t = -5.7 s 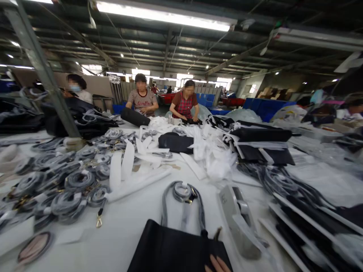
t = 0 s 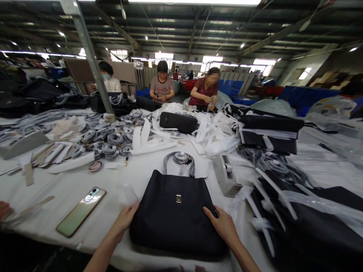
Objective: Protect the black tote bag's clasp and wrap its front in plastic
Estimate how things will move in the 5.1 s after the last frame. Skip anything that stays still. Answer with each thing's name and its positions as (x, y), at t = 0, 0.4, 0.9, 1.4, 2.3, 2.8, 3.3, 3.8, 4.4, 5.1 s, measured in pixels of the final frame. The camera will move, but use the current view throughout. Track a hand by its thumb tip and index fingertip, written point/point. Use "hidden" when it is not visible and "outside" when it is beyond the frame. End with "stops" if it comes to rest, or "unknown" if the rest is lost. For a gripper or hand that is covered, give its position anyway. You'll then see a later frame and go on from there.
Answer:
black tote bag with gold clasp: (177, 214) (178, 210) (177, 211) (176, 208) (174, 209) (176, 210) (174, 207) (176, 206) (180, 191) (183, 185)
left hand: (142, 201)/(145, 208) (135, 198)/(134, 201) (187, 211)/(187, 193) (187, 215)/(187, 197) (183, 214)/(185, 198) (174, 194)/(177, 191) (174, 193)/(177, 194) (172, 180)/(175, 175) (179, 158)/(180, 157) unknown
right hand: (206, 207)/(209, 206) (215, 209)/(216, 207) (186, 162)/(188, 166) (180, 162)/(182, 165) (185, 190)/(182, 190) (189, 191)/(189, 185) (188, 190)/(180, 185) (180, 191)/(177, 189) (186, 143)/(187, 150) (188, 144)/(188, 151)

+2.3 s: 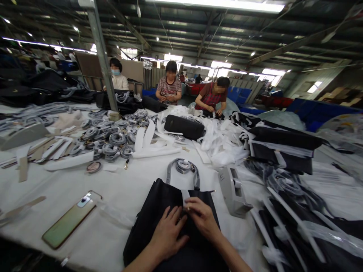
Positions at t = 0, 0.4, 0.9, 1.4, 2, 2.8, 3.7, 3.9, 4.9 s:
black tote bag with gold clasp: (175, 229) (177, 229) (175, 225) (177, 223) (182, 206) (187, 201) (189, 189) (188, 182) (188, 188)
left hand: (184, 235)/(188, 215) (175, 210)/(179, 205) (176, 208)/(179, 210) (174, 192)/(178, 186) (184, 167)/(185, 166) unknown
right hand: (190, 208)/(186, 207) (193, 208)/(193, 201) (192, 206)/(183, 199) (182, 206)/(179, 204) (193, 152)/(193, 160) (195, 154)/(194, 162) (194, 174)/(192, 178) (193, 174)/(191, 178) (194, 180)/(192, 183)

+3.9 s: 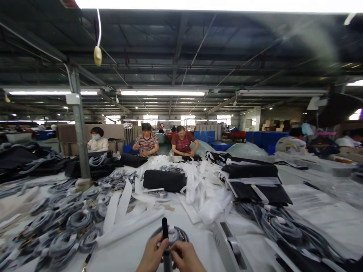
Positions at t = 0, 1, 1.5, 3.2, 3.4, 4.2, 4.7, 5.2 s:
black tote bag with gold clasp: (167, 269) outside outside outside outside outside outside outside
left hand: (169, 239)/(171, 236) (167, 247)/(169, 241) (162, 247)/(165, 247) outside outside outside (158, 257)/(158, 245) unknown
right hand: (172, 251)/(170, 258) (172, 262)/(170, 269) (167, 257)/(167, 265) (166, 248)/(164, 250) unknown

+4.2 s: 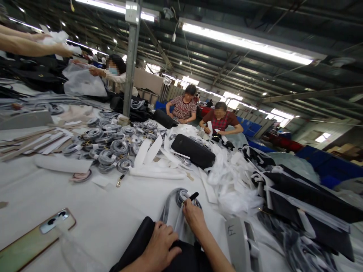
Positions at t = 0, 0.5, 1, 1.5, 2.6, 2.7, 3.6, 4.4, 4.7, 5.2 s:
black tote bag with gold clasp: (173, 255) (174, 247) (179, 236) (183, 225) (180, 254) (182, 254) (180, 250) (181, 251) (183, 251) (183, 254)
left hand: (179, 249)/(177, 243) (182, 217)/(183, 208) unknown

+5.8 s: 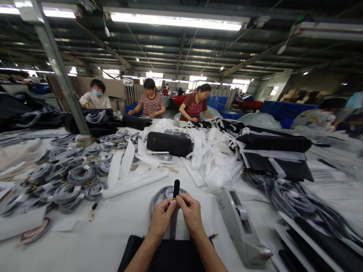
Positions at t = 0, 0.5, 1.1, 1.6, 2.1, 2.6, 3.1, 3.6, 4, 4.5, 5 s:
black tote bag with gold clasp: (170, 257) (171, 265) (170, 261) (169, 248) (171, 242) (168, 264) outside (170, 269) (169, 265) (168, 261) (168, 260)
left hand: (176, 201)/(180, 203) (176, 200)/(175, 197) (165, 199)/(166, 198) (168, 200)/(170, 195) (173, 206)/(173, 198) (177, 212)/(178, 215) (169, 237)/(168, 237) (175, 225)/(176, 228) (175, 211)/(177, 213) (173, 208)/(175, 208) (171, 205)/(171, 205)
right hand: (177, 196)/(175, 200) (170, 211)/(167, 207) (167, 216)/(167, 208) (169, 210)/(168, 203) (173, 205)/(171, 198) (177, 201)/(175, 199) (182, 196)/(180, 199) (184, 195)/(179, 199) (181, 198)/(181, 207) (179, 199)/(179, 206) (175, 202)/(178, 212)

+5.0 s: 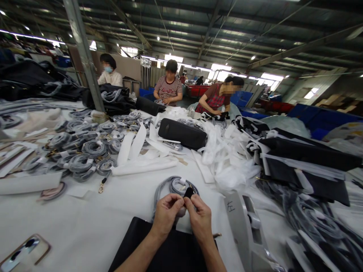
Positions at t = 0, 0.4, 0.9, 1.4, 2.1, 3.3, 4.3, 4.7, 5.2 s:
black tote bag with gold clasp: (173, 253) (174, 254) (174, 254) (173, 252) (172, 252) outside outside outside outside
left hand: (182, 199)/(181, 198) (187, 213)/(185, 220) (186, 220)/(179, 220) (187, 206)/(190, 208) (184, 204)/(185, 206) outside/(161, 261) outside outside (174, 266)/outside
right hand: (187, 197)/(188, 207) (196, 196)/(198, 209) (196, 195)/(199, 208) (192, 196)/(193, 207) (194, 194)/(194, 205) outside outside outside outside

